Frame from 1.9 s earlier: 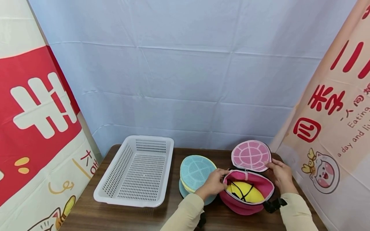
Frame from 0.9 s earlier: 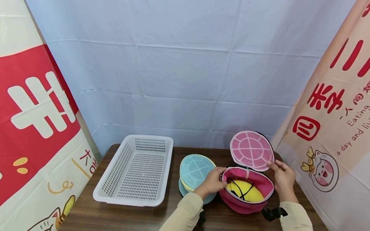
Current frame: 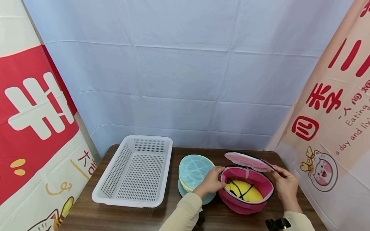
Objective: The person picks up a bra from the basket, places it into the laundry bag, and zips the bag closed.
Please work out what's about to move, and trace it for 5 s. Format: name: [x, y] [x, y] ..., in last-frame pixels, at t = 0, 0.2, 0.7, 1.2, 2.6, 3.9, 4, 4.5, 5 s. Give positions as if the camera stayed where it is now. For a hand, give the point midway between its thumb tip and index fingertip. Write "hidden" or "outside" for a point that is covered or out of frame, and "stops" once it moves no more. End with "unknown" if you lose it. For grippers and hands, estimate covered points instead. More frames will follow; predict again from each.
right hand: [276, 168] [274, 168] [277, 174] [276, 178] [276, 177] [265, 175] stops

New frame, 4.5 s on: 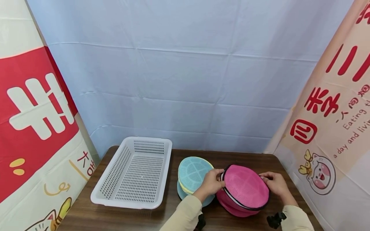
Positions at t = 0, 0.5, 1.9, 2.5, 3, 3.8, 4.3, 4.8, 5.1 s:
left hand: [228, 176] [227, 172] [230, 169] [229, 167] [228, 168] [225, 168] [227, 170] [230, 172] [231, 168]
right hand: [265, 177] [265, 176] [257, 171] [259, 173] [265, 177] [269, 181] stops

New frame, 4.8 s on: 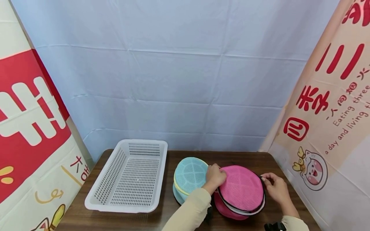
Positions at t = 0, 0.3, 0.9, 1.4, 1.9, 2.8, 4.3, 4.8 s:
left hand: [226, 171] [227, 168] [231, 164] [233, 167] [233, 170] [226, 168] stops

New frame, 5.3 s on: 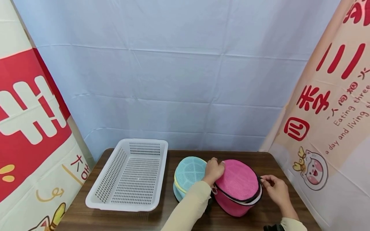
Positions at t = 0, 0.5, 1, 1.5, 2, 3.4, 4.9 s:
left hand: [224, 160] [229, 160] [231, 166] [229, 166] [228, 166] [223, 168] [222, 168]
right hand: [266, 178] [265, 177] [266, 176] [264, 176] [265, 177] [268, 184] [268, 187]

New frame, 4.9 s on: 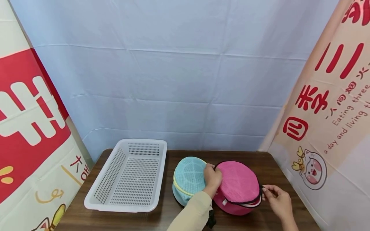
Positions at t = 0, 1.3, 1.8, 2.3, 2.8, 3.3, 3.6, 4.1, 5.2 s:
left hand: [221, 168] [230, 162] [231, 168] [230, 168] [229, 169] [226, 166] [224, 167] [220, 168] [222, 158]

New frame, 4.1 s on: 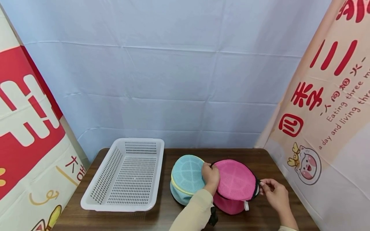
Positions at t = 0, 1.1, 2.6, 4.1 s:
left hand: [217, 165] [219, 156] [222, 163] [222, 166]

